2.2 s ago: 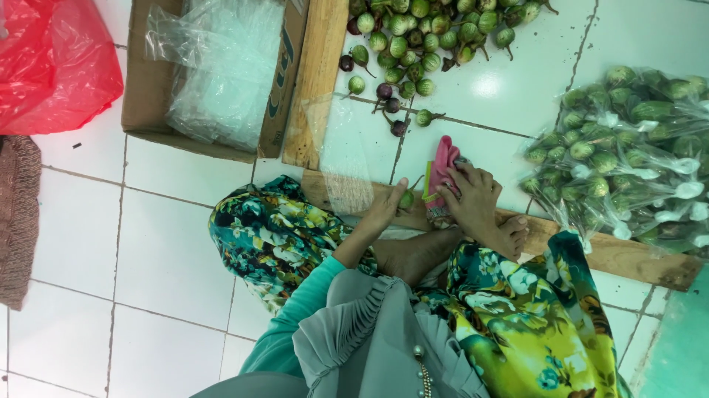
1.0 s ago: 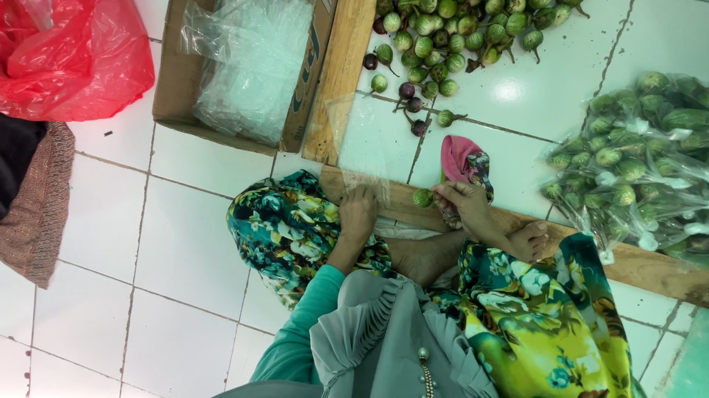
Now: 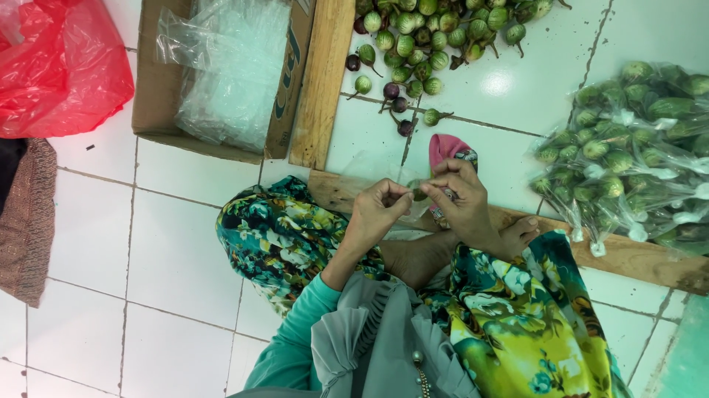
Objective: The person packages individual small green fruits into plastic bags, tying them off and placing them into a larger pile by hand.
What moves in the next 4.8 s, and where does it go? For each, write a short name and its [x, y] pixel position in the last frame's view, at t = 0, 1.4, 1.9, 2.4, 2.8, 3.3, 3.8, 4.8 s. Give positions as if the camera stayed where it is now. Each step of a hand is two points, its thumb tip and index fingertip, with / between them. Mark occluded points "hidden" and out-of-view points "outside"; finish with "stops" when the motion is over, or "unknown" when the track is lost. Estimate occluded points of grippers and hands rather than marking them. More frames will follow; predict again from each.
pink patterned cloth: [450, 155] [420, 192] [507, 178] [453, 173] [450, 149] [519, 150] [470, 170] [480, 198]
small clear plastic bag: [382, 182] [403, 108] stops
small green eggplant: [418, 190] [367, 131] stops
small green eggplant: [431, 117] [431, 117] hidden hidden hidden [440, 186] [440, 178] [443, 167]
left hand: [407, 197]/[410, 195] [325, 145]/[323, 135] [432, 152]/[444, 133] [417, 116]/[427, 107] [453, 164]/[455, 160] [438, 179]/[451, 154] [447, 175]/[443, 166] [441, 153]/[448, 153]
right hand: [423, 185]/[427, 181] [423, 194]/[421, 169] [507, 183]/[515, 158] [456, 173]/[457, 144] [446, 178]/[450, 156] [541, 160]/[530, 152] [458, 185]/[468, 165] [461, 169]/[459, 156]

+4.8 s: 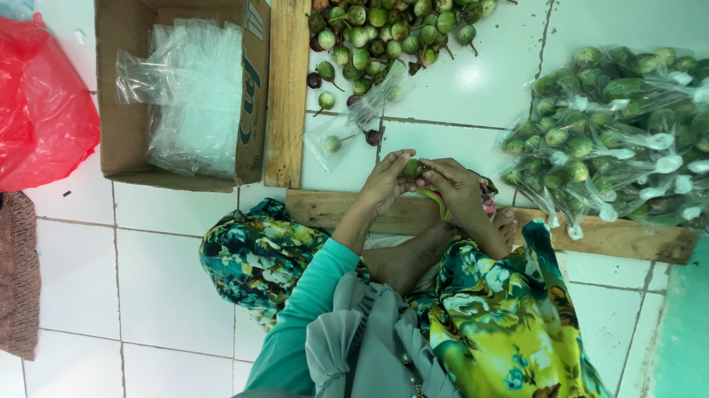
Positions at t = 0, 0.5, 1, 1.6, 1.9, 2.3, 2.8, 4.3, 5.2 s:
pink patterned cloth: [471, 199] [471, 199] [471, 199] [471, 199] [471, 199] [471, 199] [427, 186] [391, 198] [432, 178]
small clear plastic bag: [356, 119] [356, 119] [387, 96] [340, 127] [328, 151] [276, 169] [268, 182] stops
small green eggplant: [331, 144] [331, 144] [335, 149] [340, 157] [342, 161] [318, 177] stops
small green eggplant: [412, 169] [454, 141] [449, 142] [346, 126] [331, 150] [303, 172] stops
small dark purple eggplant: [373, 137] [373, 137] [373, 137] [373, 137] [373, 137] [373, 137] hidden hidden [393, 202]
left hand: [408, 156]/[415, 154] [448, 113]/[446, 101] [383, 105]/[380, 103] [347, 146]/[347, 144] [318, 164]/[319, 161] [241, 181]/[238, 179] [367, 153]/[373, 130] [402, 192]/[405, 182] [392, 189]/[393, 199]
right hand: [427, 169]/[424, 157] [467, 146]/[462, 137] [462, 144]/[460, 132] [344, 120]/[349, 114] [329, 129]/[319, 127] [422, 147]/[415, 142] [430, 206]/[428, 180] [399, 201]/[394, 190] [435, 175]/[440, 163]

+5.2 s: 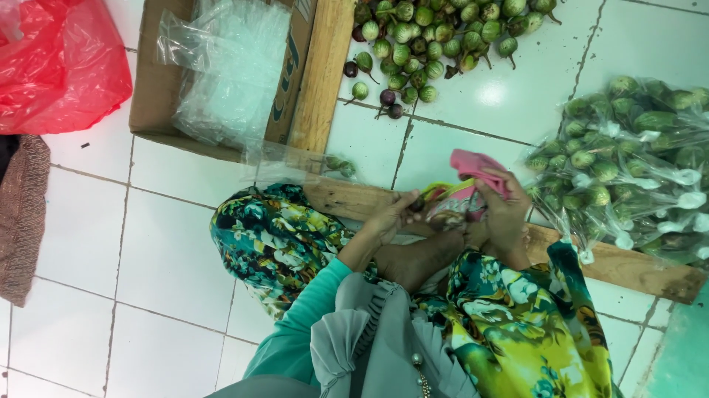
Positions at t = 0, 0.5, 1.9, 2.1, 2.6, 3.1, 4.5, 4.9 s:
pink patterned cloth: [471, 182] [473, 177] [473, 177] [473, 177] [453, 189] [427, 194] [482, 149] [468, 135]
small clear plastic bag: [299, 166] [299, 166] [372, 155] [368, 152] [303, 144] [300, 135] stops
small dark purple eggplant: [417, 203] [400, 206] [380, 156] [366, 156] [335, 156] hidden [326, 150] [326, 150]
left hand: [419, 190]/[417, 200] [400, 189]/[406, 204] [374, 183]/[381, 181] [369, 172]/[377, 166] [271, 149]/[274, 143] [388, 75]/[400, 66] [443, 164]/[443, 157] [408, 171]/[405, 175]
right hand: [469, 181]/[476, 170] [399, 195]/[392, 187] [387, 154]/[383, 148] [368, 150]/[359, 141] [448, 189]/[453, 156] [437, 198]/[435, 184] [461, 176]/[456, 170] [463, 126]/[467, 115]

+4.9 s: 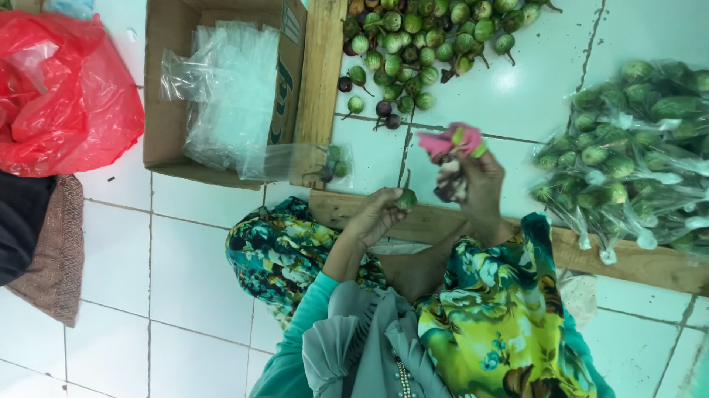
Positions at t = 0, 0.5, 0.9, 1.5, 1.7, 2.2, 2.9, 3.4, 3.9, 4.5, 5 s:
pink patterned cloth: [452, 157] [423, 184] [439, 178] [454, 169] [437, 187] [483, 156] [476, 186] [440, 193] stops
small clear plastic bag: [296, 164] [296, 164] [296, 164] [296, 164] [296, 164] [296, 164] [296, 164] [296, 164] [298, 155] [359, 152] [377, 136]
small dark green eggplant: [405, 199] hidden hidden hidden hidden [379, 208] [370, 212] [366, 216] [373, 187] [348, 151] hidden
left hand: [402, 191]/[401, 193] [414, 189]/[420, 194] [420, 193]/[420, 179] [419, 186]/[423, 180] [424, 194]/[427, 189] [371, 194]/[381, 191] [360, 197]/[370, 191] [356, 202]/[361, 189] [263, 154]/[263, 149] [346, 179]/[347, 175] [359, 163]/[359, 163]
right hand: [448, 147]/[450, 135] [433, 180]/[430, 172] [430, 193]/[442, 165] [420, 209]/[442, 171] [437, 197]/[446, 174] [440, 157]/[448, 145] [463, 196]/[485, 185] [376, 207]/[369, 203] [388, 181]/[384, 177] [346, 140]/[350, 135] [374, 138]/[380, 140]

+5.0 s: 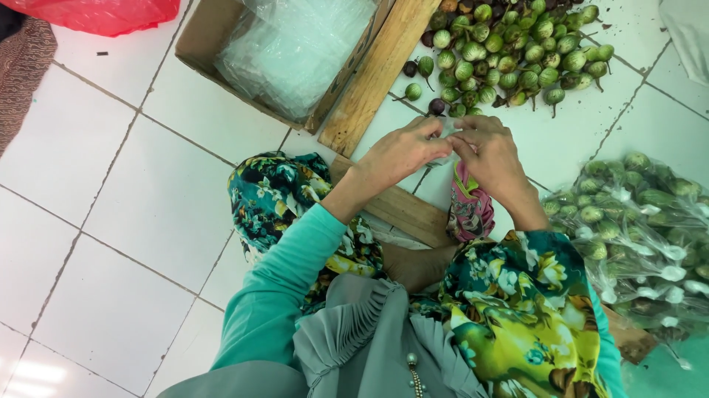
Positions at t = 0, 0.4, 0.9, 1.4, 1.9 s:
small clear plastic bag: [443, 138] [438, 143] [436, 143] [450, 142] [472, 166]
left hand: [447, 153]/[442, 154] [439, 155]/[441, 153] [456, 194]/[426, 129] [464, 192]/[456, 162] [480, 230]/[500, 196]
right hand: [450, 137]/[451, 142] [434, 166]/[441, 161] [416, 167]/[431, 170] [459, 158]/[465, 126] [522, 169]/[542, 163]

